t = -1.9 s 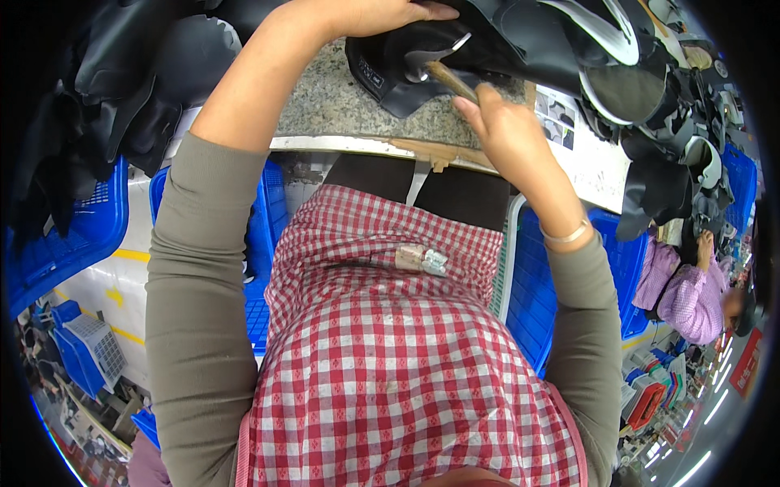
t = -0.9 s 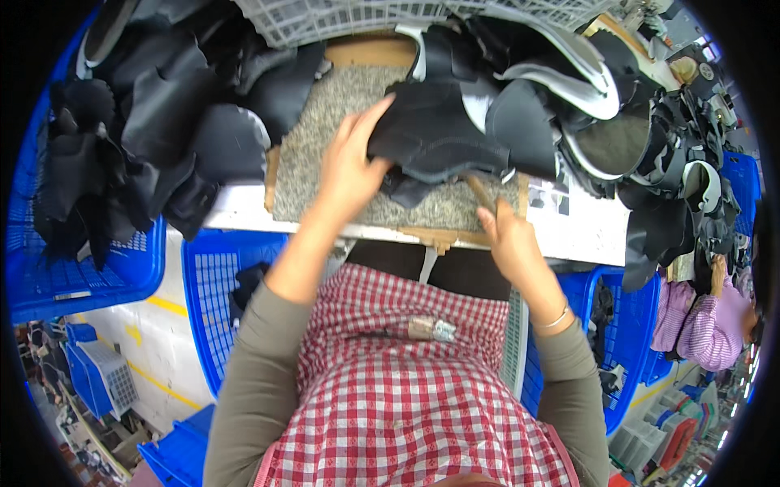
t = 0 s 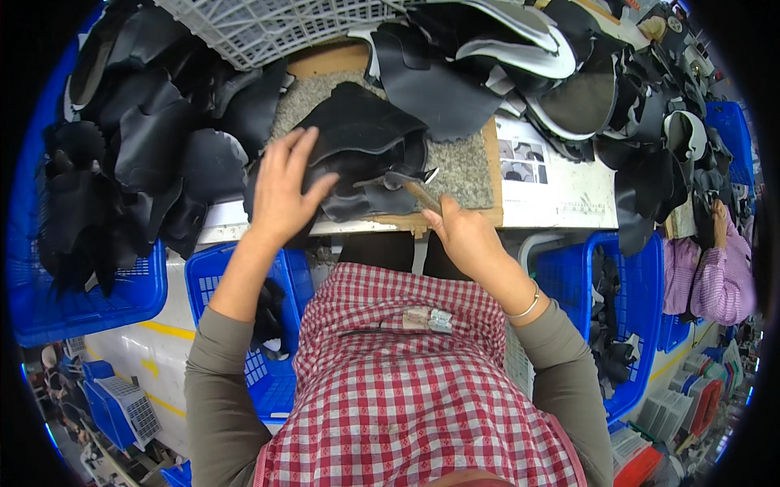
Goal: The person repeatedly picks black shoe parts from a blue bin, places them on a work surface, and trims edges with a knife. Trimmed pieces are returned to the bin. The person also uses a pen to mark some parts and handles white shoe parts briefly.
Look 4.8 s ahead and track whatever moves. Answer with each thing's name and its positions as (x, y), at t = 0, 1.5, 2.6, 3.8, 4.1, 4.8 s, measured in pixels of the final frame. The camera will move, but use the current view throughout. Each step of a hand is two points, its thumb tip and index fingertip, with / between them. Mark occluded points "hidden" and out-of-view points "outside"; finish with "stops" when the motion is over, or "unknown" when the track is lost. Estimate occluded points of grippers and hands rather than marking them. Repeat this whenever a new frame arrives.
wooden-handled hammer: (418, 194) (431, 178) (395, 266) (416, 158) (413, 156) (382, 174)
black leather shoe upper: (347, 149) (338, 176) (227, 340) hidden hidden hidden
black leather shoe upper: (152, 146) hidden (115, 130) (414, 143) (415, 147) (413, 150)
left hand: (327, 174)/(315, 126) (348, 183)/(321, 136) (122, 171)/(124, 195) (382, 116)/(393, 97) (383, 119)/(391, 106) (391, 109)/(391, 95)
right hand: (425, 213)/(445, 212) (412, 209)/(429, 202) (399, 291)/(419, 283) (420, 182)/(444, 177) (421, 181)/(446, 174) (393, 197)/(422, 189)

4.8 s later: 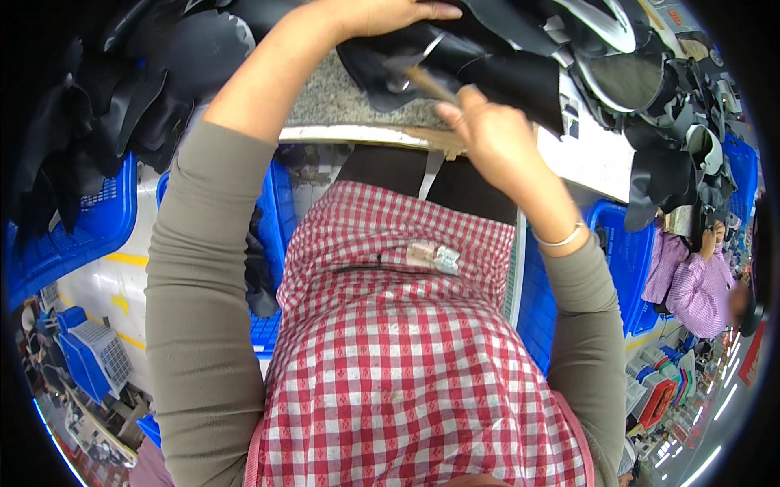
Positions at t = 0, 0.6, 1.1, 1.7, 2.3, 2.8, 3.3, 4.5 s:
wooden-handled hammer: (425, 82) (489, 118) (520, 116) (464, 97) (435, 79) (429, 72) (440, 143) (420, 75)
black leather shoe upper: (457, 67) (440, 56) outside (380, 40) (354, 64) (362, 56) (238, 289) hidden
black leather shoe upper: (185, 73) (185, 73) (185, 73) (185, 73) (185, 73) (185, 73) (185, 73) (440, 47)
left hand: (453, 17)/(449, 4) (362, 41)/(344, 6) outside outside (350, 65)/(341, 21) (352, 70)/(339, 21) (210, 281)/(174, 250) (407, 15)/(414, 1)
right hand: (436, 108)/(467, 108) (488, 142)/(503, 136) (511, 163)/(528, 146) (468, 124)/(490, 126) (448, 94)/(474, 100) (425, 104)/(444, 99) (444, 172)/(457, 183) (432, 99)/(458, 99)

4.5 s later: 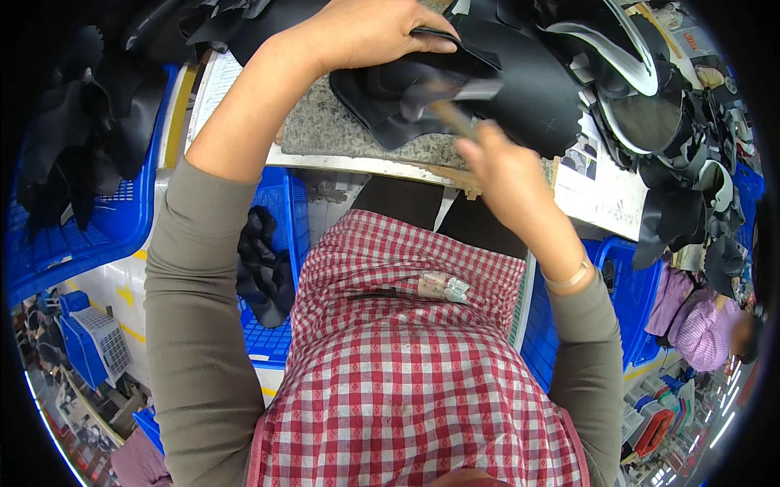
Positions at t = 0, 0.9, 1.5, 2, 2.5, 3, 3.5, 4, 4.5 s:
wooden-handled hammer: (448, 114) (477, 142) (465, 126) (467, 129) (492, 97) (409, 142) (467, 112) (472, 132) (474, 145)
black leather shoe upper: (469, 85) (450, 83) (365, 87) (395, 88) (379, 81) (316, 113) (220, 297) hidden hidden
black leather shoe upper: hidden hidden hidden hidden hidden hidden hidden (121, 7) (443, 78)
left hand: (440, 51)/(447, 35) (372, 96)/(335, 72) (379, 70)/(408, 29) (364, 103)/(372, 53) (373, 91)/(356, 70) (291, 158)/(263, 112) unknown
right hand: (459, 142)/(484, 141) (475, 171)/(484, 162) (466, 149)/(485, 144) (464, 145)/(487, 143) (489, 125)/(510, 124) (430, 161)/(452, 155) (472, 135)/(484, 136) (473, 157)/(481, 157) (472, 170)/(492, 169)

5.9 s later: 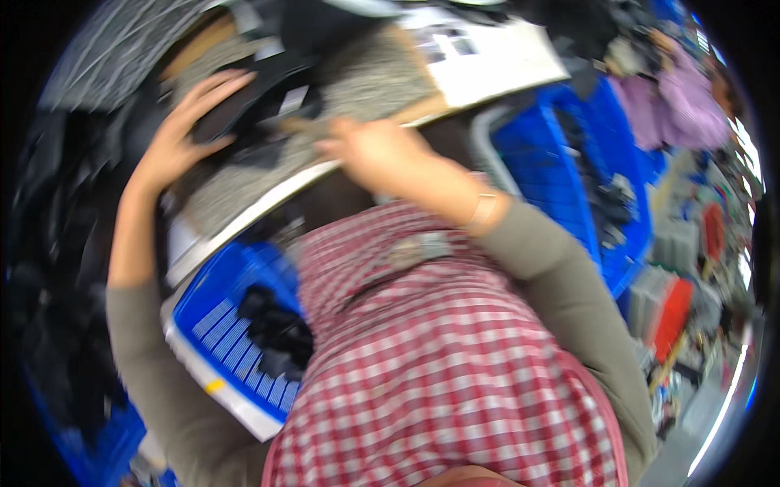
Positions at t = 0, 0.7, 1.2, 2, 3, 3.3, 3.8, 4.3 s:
wooden-handled hammer: (302, 127) (298, 112) (302, 120) (321, 93) (360, 96) (353, 99) (375, 62) (370, 83)
black leather shoe upper: (274, 91) (297, 84) (295, 81) (307, 82) (291, 115) (284, 87) (282, 114) (291, 108)
left hand: (218, 144)/(244, 83) (249, 81)/(264, 56) (248, 75)/(258, 57) (243, 90)/(253, 67) (284, 104)/(273, 55) (271, 75)/(310, 29) (286, 123)/(259, 64) (296, 122)/(259, 65)
right hand: (325, 150)/(346, 139) (316, 134)/(347, 116) (314, 136)/(341, 118) (339, 124)/(364, 107) (375, 116)/(393, 107) (372, 121)/(389, 109) (385, 91)/(408, 85) (378, 106)/(390, 90)

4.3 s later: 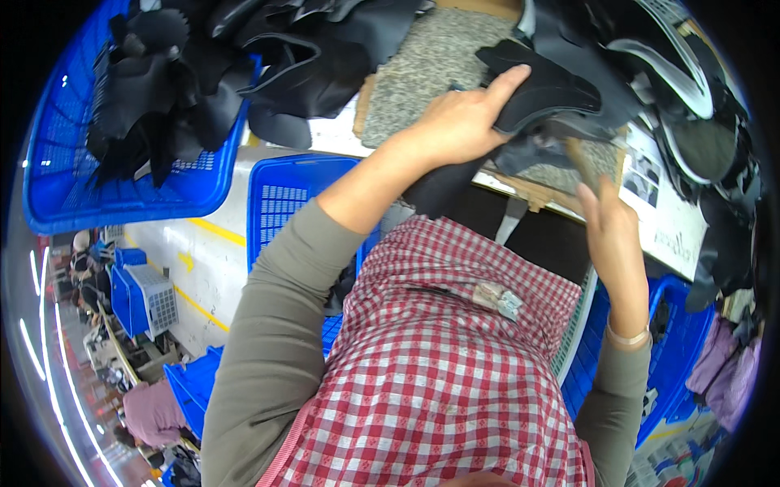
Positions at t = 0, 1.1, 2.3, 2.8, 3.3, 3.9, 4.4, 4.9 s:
wooden-handled hammer: (581, 161) (543, 216) (547, 127) (594, 133) (578, 171) (574, 123) (565, 148) (603, 137)
black leather shoe upper: (299, 83) (301, 104) (568, 106) (558, 105) (557, 103) (493, 87) (519, 102) (495, 108)
left hand: (510, 133)/(522, 68) (288, 143)/(294, 137) (557, 75)/(556, 65) (566, 71)/(541, 58) (490, 81)/(481, 49) (580, 59)/(563, 33) (531, 59)/(549, 35) (489, 102)/(490, 75)
right hand: (574, 182)/(587, 178) (535, 241)/(545, 243) (554, 152)/(578, 154) (582, 157)/(599, 163) (574, 191)/(591, 198) (573, 169)/(592, 171) (560, 173)/(577, 178) (585, 163)/(597, 174)

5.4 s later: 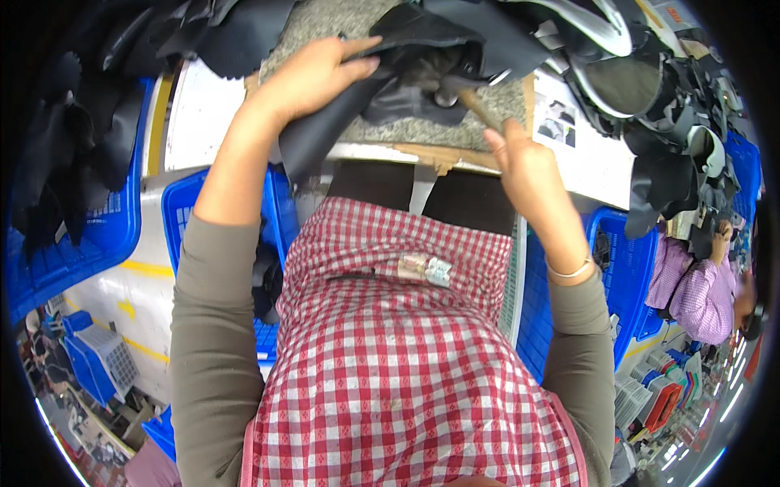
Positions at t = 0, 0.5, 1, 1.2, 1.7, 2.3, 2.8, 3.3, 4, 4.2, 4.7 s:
wooden-handled hammer: (475, 105) (438, 117) (461, 106) (445, 115) (446, 136) (460, 128) (426, 94) (464, 94) (479, 93) (456, 106) (452, 109)
black leather shoe upper: (384, 79) (399, 78) (222, 282) (222, 282) (222, 282) hidden hidden hidden hidden hidden hidden
black leather shoe upper: hidden (119, 42) (119, 42) (141, 10) (100, 48) (430, 46) (447, 51) (439, 53) (353, 39) (377, 66) (403, 54)
left hand: (375, 64)/(377, 42) (378, 78)/(376, 47) (149, 213)/(119, 176) outside unknown
right hand: (485, 133)/(506, 136) (444, 128)/(462, 128) (469, 139)/(480, 138) (459, 156)/(462, 158) (456, 179)/(454, 181) (470, 162)/(482, 151) (441, 117)/(465, 110) (473, 126)/(495, 127) (483, 141)/(495, 135) (464, 131)/(478, 129) (458, 134)/(478, 138)

